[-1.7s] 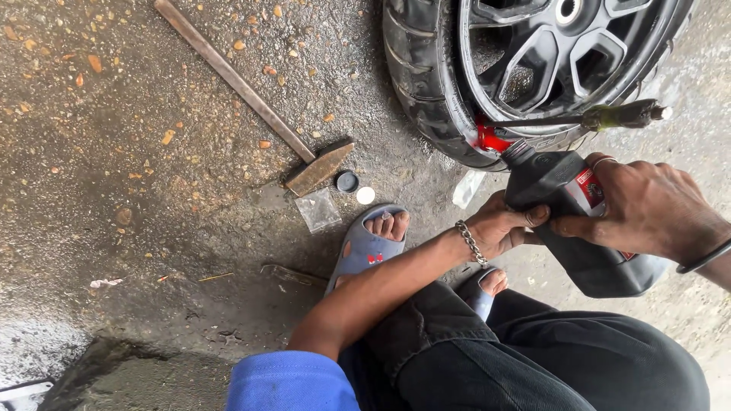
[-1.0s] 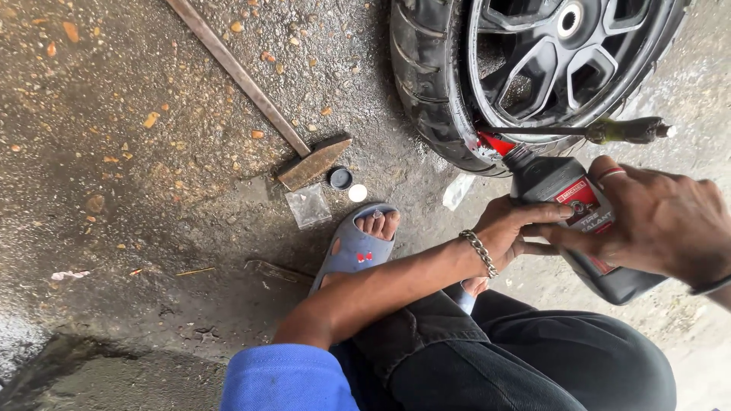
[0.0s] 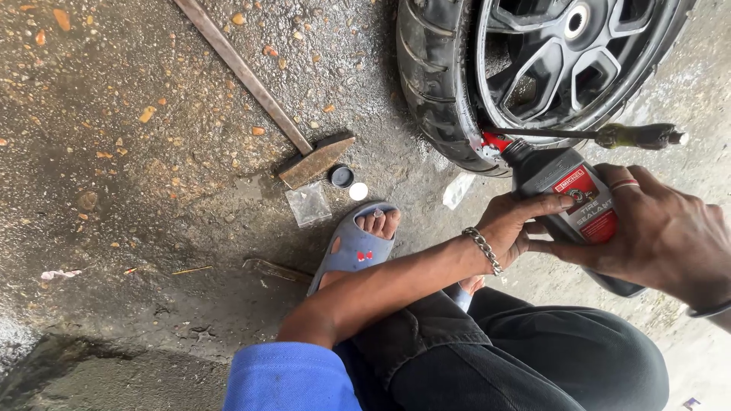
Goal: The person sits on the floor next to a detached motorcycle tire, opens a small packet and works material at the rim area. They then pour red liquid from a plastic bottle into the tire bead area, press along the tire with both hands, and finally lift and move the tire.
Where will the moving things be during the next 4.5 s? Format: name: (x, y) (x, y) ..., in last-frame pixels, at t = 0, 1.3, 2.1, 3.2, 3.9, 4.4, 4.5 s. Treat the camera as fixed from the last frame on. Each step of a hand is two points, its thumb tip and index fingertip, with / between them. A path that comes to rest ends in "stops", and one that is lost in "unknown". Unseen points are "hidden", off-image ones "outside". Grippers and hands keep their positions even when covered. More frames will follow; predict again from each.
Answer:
black plastic sealant bottle with red label: (585, 217) (587, 214) (586, 211) (583, 208) (584, 207) (581, 201) (582, 201)
left hand: (555, 201)/(568, 201) (563, 198)/(577, 202) (564, 197)/(579, 199) (564, 196)/(575, 198) (566, 194)/(578, 197) (574, 195)/(581, 191) (575, 194)/(582, 192)
right hand: (552, 257)/(608, 188) (566, 251)/(634, 203) (565, 254)/(635, 204) (559, 248)/(632, 190) (564, 243)/(634, 186) (556, 236)/(635, 182) (556, 239)/(639, 188)

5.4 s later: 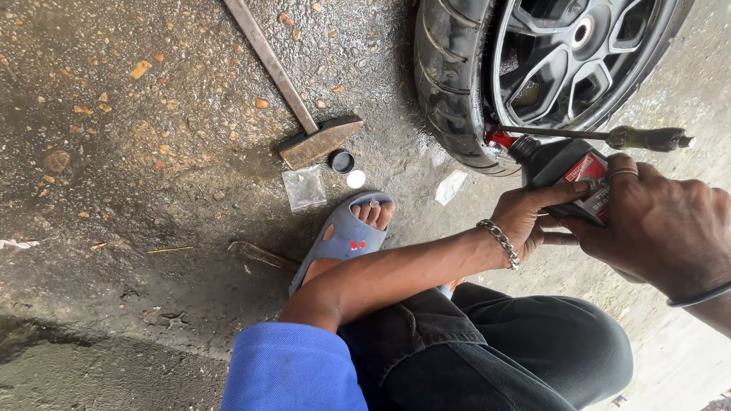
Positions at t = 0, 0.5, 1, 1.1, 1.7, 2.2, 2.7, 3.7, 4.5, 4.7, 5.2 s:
black plastic sealant bottle with red label: (584, 202) (582, 202) (582, 202) (582, 202) (583, 204) (579, 204) (583, 205) (585, 206) (592, 215) (588, 213) (582, 208)
left hand: (574, 189)/(582, 194) (570, 190)/(576, 193) (571, 190)/(579, 196) (572, 190)/(577, 196) (573, 193)/(579, 197) (570, 194)/(574, 196) (575, 195)/(577, 197) (579, 194)/(579, 198) (564, 189)/(567, 183) (570, 187)/(568, 179) (579, 184)/(576, 185)
right hand: (561, 232)/(634, 187) (556, 233)/(625, 187) (558, 230)/(625, 162) (560, 230)/(625, 172) (555, 233)/(627, 178) (551, 238)/(622, 177) (560, 233)/(627, 182) (560, 234)/(625, 188) (575, 231)/(607, 195) (578, 248)/(580, 201) (559, 242)/(618, 176)

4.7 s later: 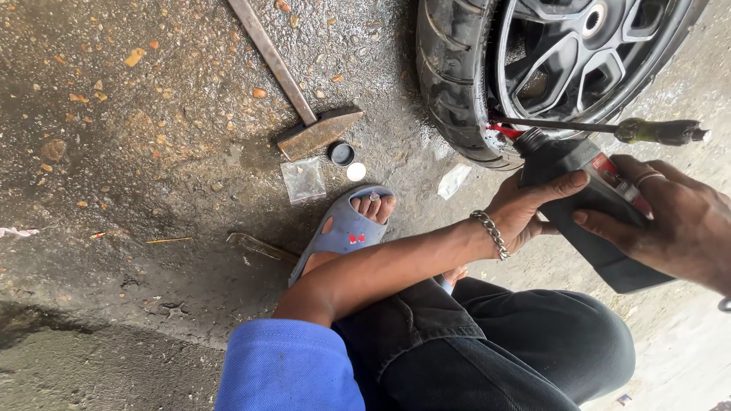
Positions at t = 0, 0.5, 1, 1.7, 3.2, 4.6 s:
left hand: (575, 182)/(574, 175) (585, 180)/(582, 181) (591, 188)/(587, 189) (595, 189)/(583, 189) (602, 194)/(595, 194) (590, 191)/(578, 199)
right hand: (582, 246)/(586, 198) (562, 239)/(626, 171) (578, 231)/(635, 183) (570, 231)/(633, 184) (582, 242)/(632, 191) (574, 238)/(625, 210)

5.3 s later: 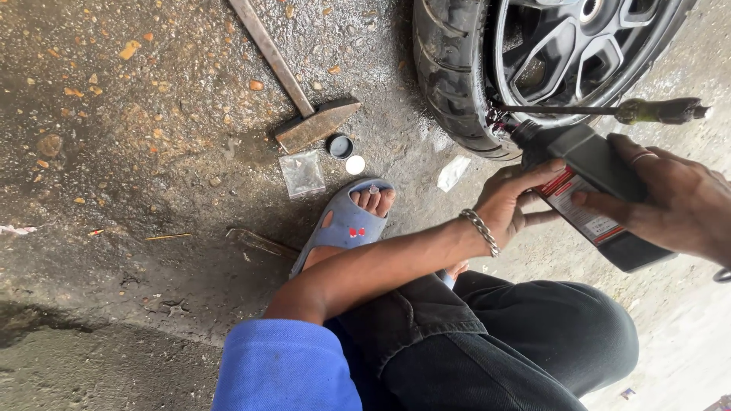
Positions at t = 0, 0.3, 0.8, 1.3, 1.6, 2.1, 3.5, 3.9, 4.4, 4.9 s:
black plastic sealant bottle with red label: (597, 198) (599, 198) (620, 200) (619, 186) (619, 183) (624, 195) (624, 199) (622, 197) (600, 191) (596, 186)
left hand: (554, 172)/(556, 178) (553, 171)/(555, 170) (561, 166)/(558, 176) (569, 149)/(574, 163) (573, 146)/(578, 158) (577, 163)/(572, 173) (569, 161)/(563, 182) (568, 164)/(558, 188) (540, 162)/(538, 175) (526, 159)/(525, 166)
right hand: (579, 205)/(620, 151) (601, 213)/(613, 165) (606, 282)/(665, 207) (605, 257)/(681, 193) (601, 252)/(665, 206) (606, 254)/(667, 213) (589, 238)/(686, 216) (605, 239)/(709, 225) (592, 218)/(659, 212) (602, 219)/(681, 220)

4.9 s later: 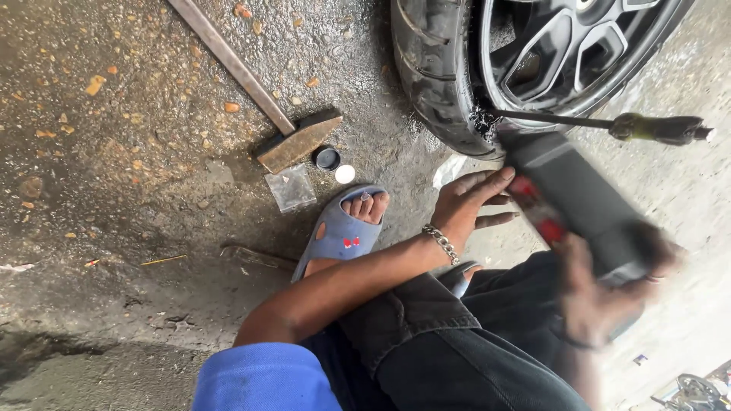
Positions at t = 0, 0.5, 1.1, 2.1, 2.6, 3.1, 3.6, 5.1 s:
black plastic sealant bottle with red label: (579, 205) (580, 202) (570, 215) (590, 210) (585, 209) (571, 209) (600, 212) (568, 231)
left hand: (507, 176)/(510, 178) (491, 170)/(498, 175) (479, 170)/(488, 174) (473, 172)/(483, 172) (467, 172)/(480, 174) (444, 158)/(455, 157) (367, 132)/(377, 125) (507, 159)/(539, 95)
right hand: (584, 242)/(667, 243) (577, 238)/(648, 227) (568, 248)/(626, 245) (593, 244)/(644, 243) (584, 243)/(640, 239) (582, 242)/(636, 240) (592, 250)/(641, 248) (521, 260)/(548, 232)

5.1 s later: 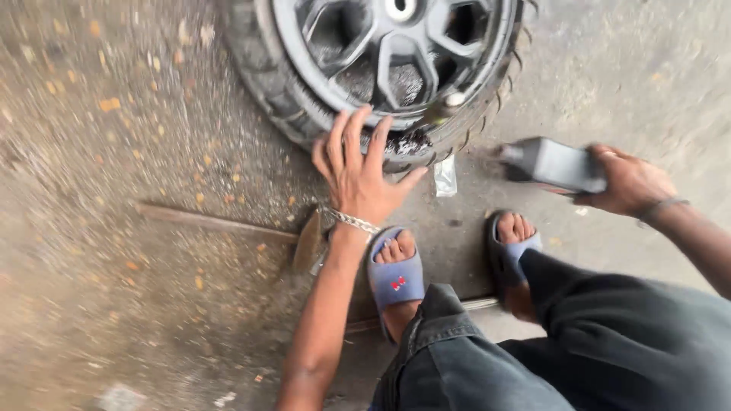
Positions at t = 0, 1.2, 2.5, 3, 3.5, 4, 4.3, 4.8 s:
black plastic sealant bottle with red label: (557, 166) hidden (668, 165) stops
left hand: (418, 168)/(385, 123) (414, 174)/(370, 112) (414, 170)/(347, 118) stops
right hand: (578, 203)/(592, 156) (406, 198)/(387, 138) (417, 180)/(412, 133) (401, 184)/(402, 130) (410, 173)/(416, 122) (418, 166)/(421, 126) (409, 164)/(419, 116) (422, 178)/(421, 132)

